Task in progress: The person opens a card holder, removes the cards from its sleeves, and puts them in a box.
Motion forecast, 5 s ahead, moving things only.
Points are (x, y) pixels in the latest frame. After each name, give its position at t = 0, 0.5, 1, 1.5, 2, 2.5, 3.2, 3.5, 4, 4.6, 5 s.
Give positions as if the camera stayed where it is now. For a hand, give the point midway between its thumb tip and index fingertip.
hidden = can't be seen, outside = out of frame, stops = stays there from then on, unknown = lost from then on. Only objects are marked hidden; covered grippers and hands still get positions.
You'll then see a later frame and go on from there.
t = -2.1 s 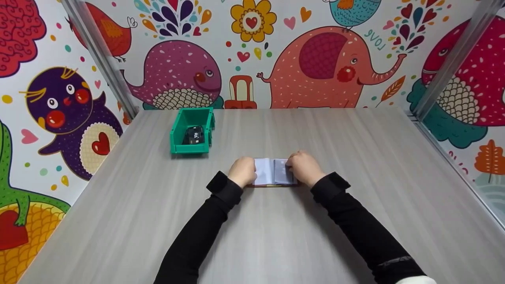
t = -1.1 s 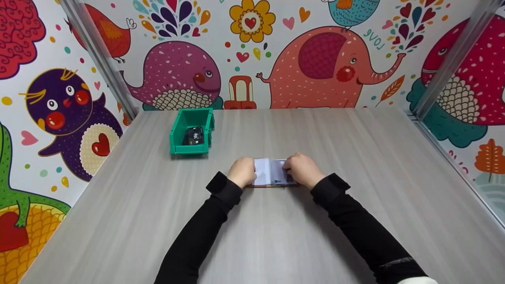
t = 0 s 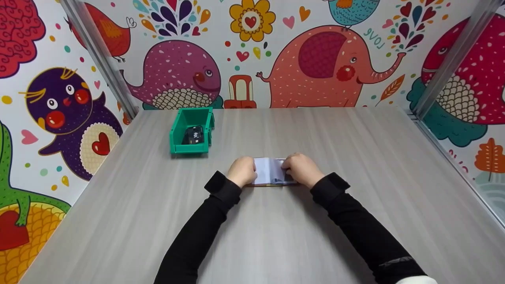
left hand: (251, 178) (265, 175) (274, 178) (277, 184) (275, 183) (276, 183) (277, 181) (277, 180) (271, 179) (263, 179) (257, 178)
right hand: (286, 174) (286, 175) (287, 175) (287, 175) (287, 175) (287, 175) (290, 168) (292, 165) (292, 169) (291, 173) (291, 173)

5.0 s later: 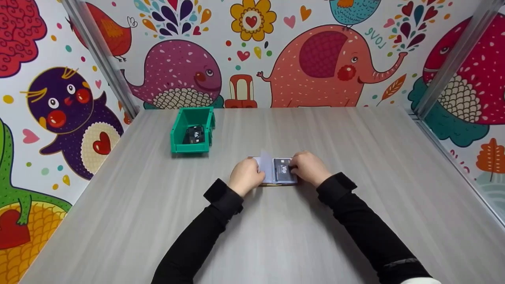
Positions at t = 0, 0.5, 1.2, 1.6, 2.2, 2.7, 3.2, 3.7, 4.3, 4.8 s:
left hand: (257, 177) (253, 177) (250, 178) (251, 177) (251, 179) (251, 179) (250, 179) (251, 178) (259, 174) (265, 169)

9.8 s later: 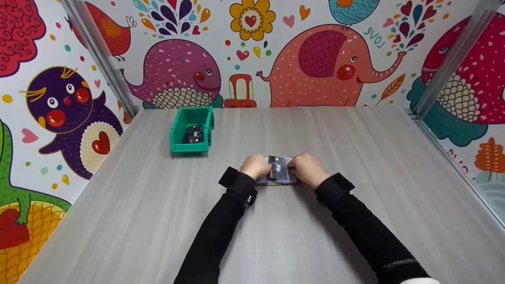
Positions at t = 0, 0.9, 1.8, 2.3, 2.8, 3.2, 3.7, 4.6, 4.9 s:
black VIP card: (277, 168) (272, 168) (264, 166) (257, 165) (241, 159) (224, 153) (209, 139) (190, 128) (191, 127)
left hand: (267, 169) (262, 169) (253, 169) (245, 166) (229, 162) (215, 157) (198, 143) (182, 134) (183, 133)

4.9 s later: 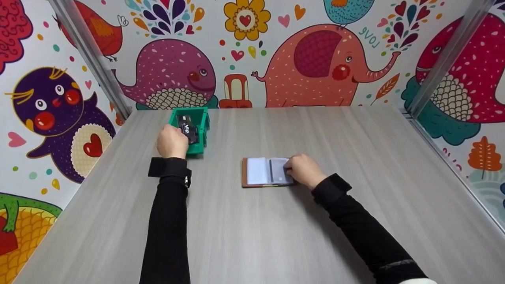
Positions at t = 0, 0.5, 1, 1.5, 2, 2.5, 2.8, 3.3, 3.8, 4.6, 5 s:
left hand: (178, 134) (179, 139) (180, 139) (182, 139) (193, 141) (212, 145) (227, 149) (243, 160) (248, 169) (250, 178) (250, 177)

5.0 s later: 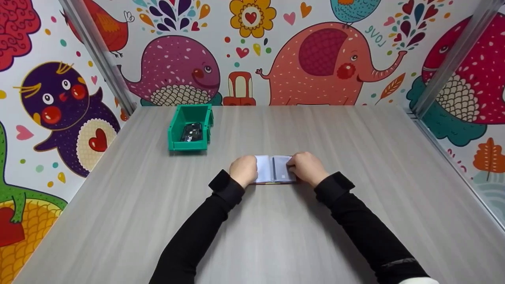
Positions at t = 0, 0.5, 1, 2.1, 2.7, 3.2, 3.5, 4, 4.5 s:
left hand: (253, 174) (253, 174) (253, 174) (253, 174) (252, 174) (252, 174) (253, 175) (253, 173) (269, 170)

